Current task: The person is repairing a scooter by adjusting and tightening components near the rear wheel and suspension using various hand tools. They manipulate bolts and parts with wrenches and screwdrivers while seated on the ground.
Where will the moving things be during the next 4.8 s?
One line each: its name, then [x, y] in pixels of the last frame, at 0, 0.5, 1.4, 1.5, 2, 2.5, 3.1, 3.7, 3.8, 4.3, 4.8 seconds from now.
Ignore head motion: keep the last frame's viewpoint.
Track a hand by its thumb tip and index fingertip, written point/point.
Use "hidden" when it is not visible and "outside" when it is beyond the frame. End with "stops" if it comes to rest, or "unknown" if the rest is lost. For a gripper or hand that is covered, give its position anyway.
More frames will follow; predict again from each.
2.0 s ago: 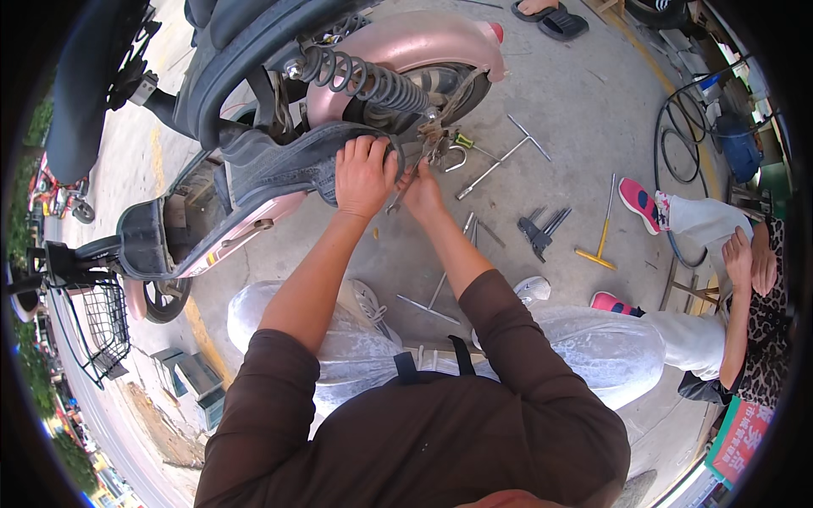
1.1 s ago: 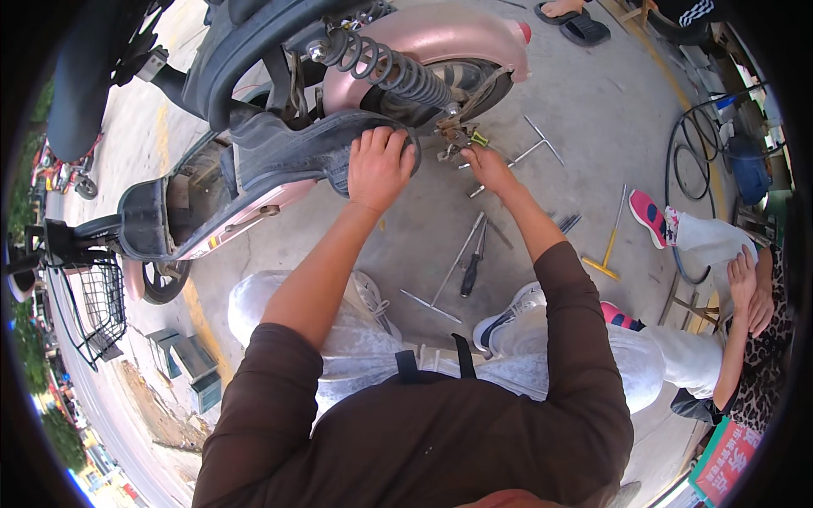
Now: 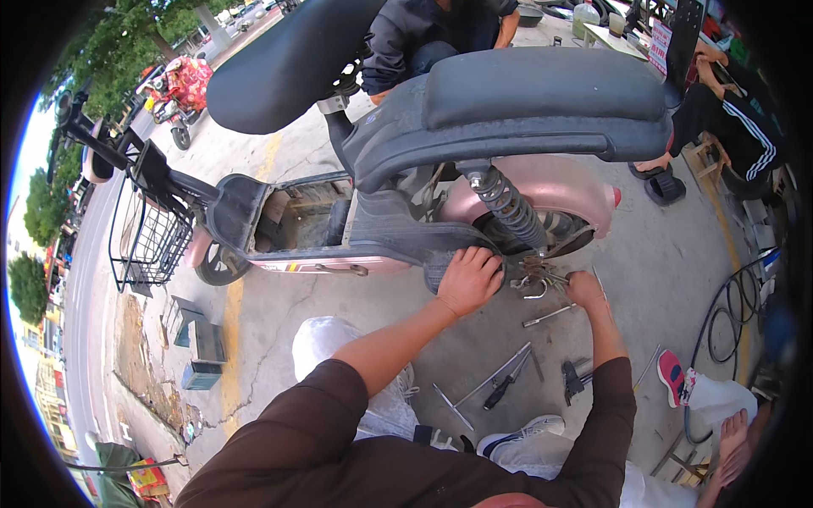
large silver wrench: [553, 278] [549, 286] [499, 300] [499, 298] [553, 281] [553, 281] [497, 302] [534, 291] [535, 289] [540, 283] [545, 269]
right hand: [563, 286]/[571, 284] [571, 294]/[570, 290] [509, 290]/[494, 295] [508, 288]/[494, 294] [559, 282]/[568, 285] [562, 281]/[566, 290] [510, 290]/[497, 293] [532, 294]/[533, 301] [533, 293]/[534, 301] [545, 292]/[550, 295] [574, 271]/[578, 268]

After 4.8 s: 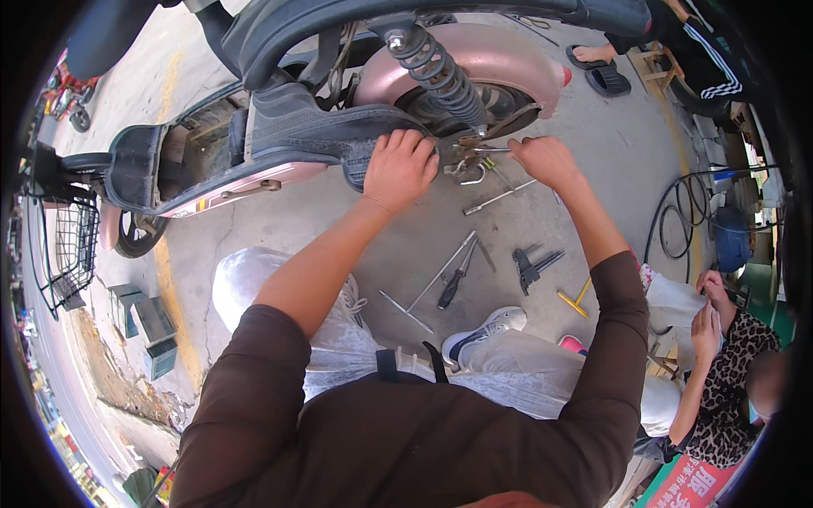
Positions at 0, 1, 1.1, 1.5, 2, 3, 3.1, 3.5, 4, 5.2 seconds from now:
large silver wrench: [493, 150] [465, 275] stops
rusty axle nut: hidden hidden hidden [464, 143] [466, 144] hidden hidden hidden hidden [479, 155]
right hand: [519, 153]/[523, 151] [462, 251]/[470, 250] [456, 214]/[463, 216] [476, 144]/[454, 149] [461, 143]/[461, 154] [494, 178]/[514, 160] [497, 179]/[518, 163] [495, 181]/[521, 167] [485, 183]/[502, 165] [491, 328]/[502, 323]

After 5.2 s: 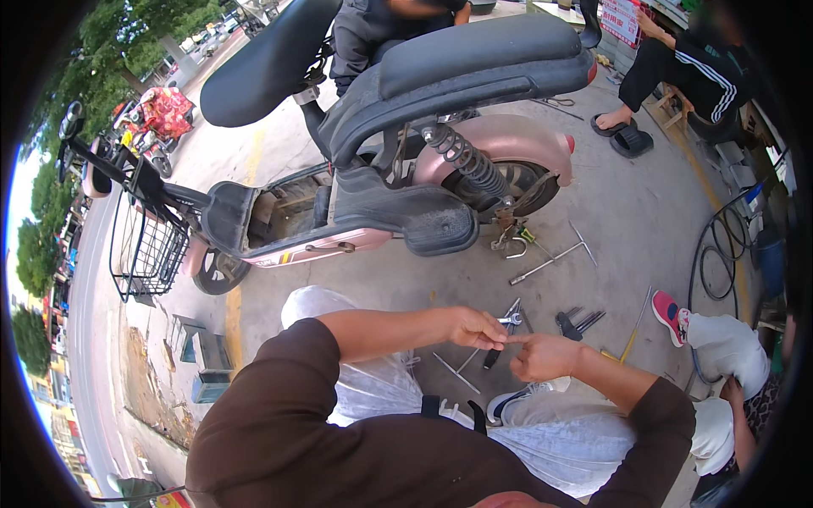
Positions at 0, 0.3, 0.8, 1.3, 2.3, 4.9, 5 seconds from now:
left hand: [503, 337]/[505, 335] [507, 325]/[504, 320] [499, 316]/[495, 311] [506, 305]/[496, 298] [481, 257]/[498, 246] [472, 242]/[478, 223] [472, 242]/[478, 223]
right hand: [525, 372]/[534, 365] [528, 356]/[537, 352] [527, 347]/[533, 344] [532, 340]/[535, 338] [541, 277]/[543, 274] [508, 219]/[493, 227] [510, 220]/[491, 226]

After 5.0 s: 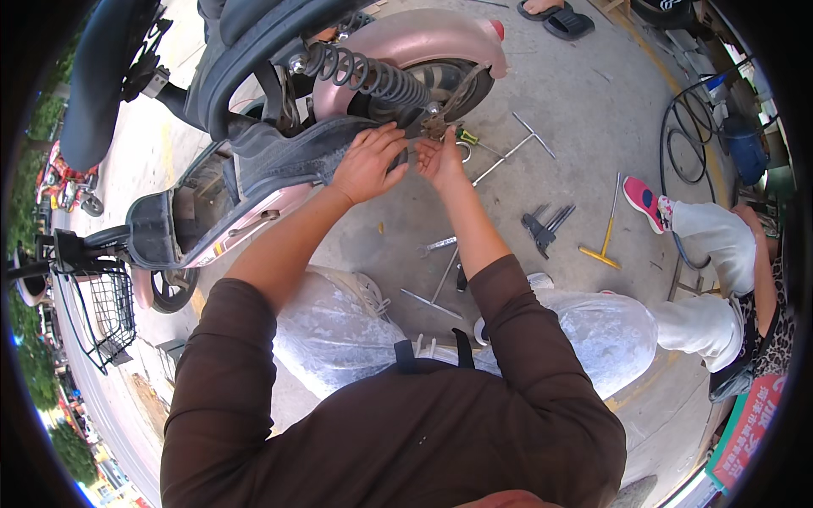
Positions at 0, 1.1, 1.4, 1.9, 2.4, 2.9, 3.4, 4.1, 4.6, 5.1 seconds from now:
right hand: [445, 127]/[425, 138] [445, 128]/[428, 137] [438, 129]/[432, 138] [444, 127]/[431, 139] [446, 127]/[429, 136] [433, 130]/[445, 131] [448, 125]/[429, 135] [454, 128]/[428, 139] [434, 135]/[447, 131] [431, 128]/[443, 124]

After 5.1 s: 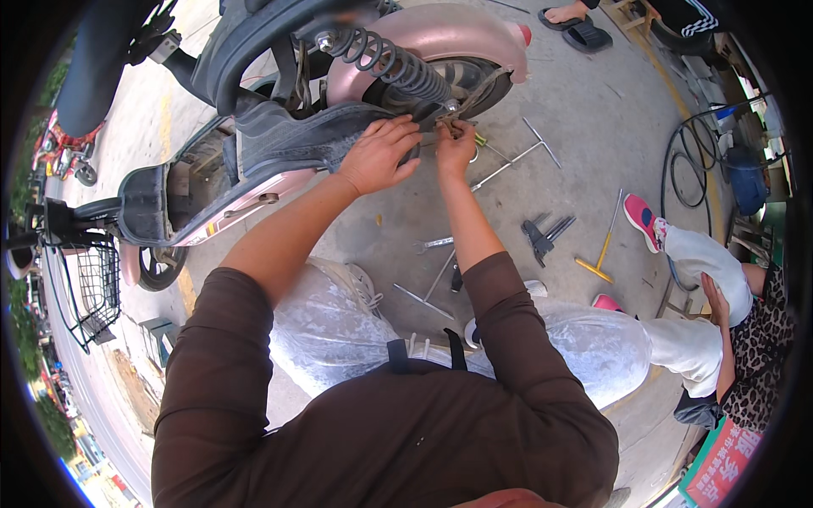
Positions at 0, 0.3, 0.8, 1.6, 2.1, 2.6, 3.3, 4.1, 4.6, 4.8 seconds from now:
rusty axle nut: [452, 127] [453, 126] [450, 135] [500, 219] [506, 227] stops
small thin metal wrench: hidden hidden hidden hidden hidden [479, 237] [473, 126] [471, 133] [474, 113] [474, 116]
right hand: [440, 125]/[452, 123] [441, 124]/[451, 123] [439, 136]/[448, 135] [496, 225]/[500, 220] [474, 246]/[485, 241] [480, 245]/[488, 242] [495, 140]/[489, 130] [486, 145]/[482, 138] [498, 115]/[486, 109] [494, 121]/[488, 114]

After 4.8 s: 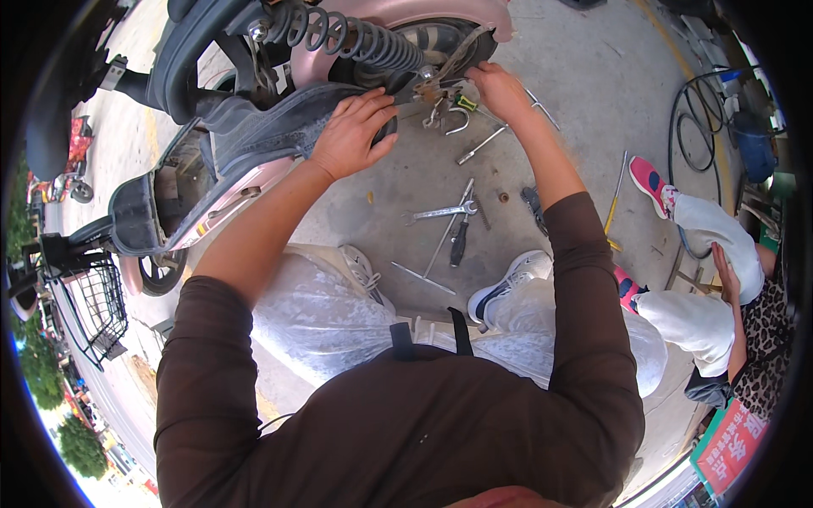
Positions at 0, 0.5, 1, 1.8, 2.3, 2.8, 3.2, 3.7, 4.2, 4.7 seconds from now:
small thin metal wrench: [459, 80] [425, 113] [414, 110] [407, 107] [437, 147] hidden hidden hidden hidden hidden
right hand: [481, 84]/[475, 77] [425, 128]/[424, 135] [414, 123]/[407, 134] [403, 115]/[392, 118] [442, 163]/[445, 165] [445, 124]/[457, 119] [429, 89]/[427, 93] [426, 86]/[428, 90] [428, 90]/[429, 95] [475, 176]/[483, 175]

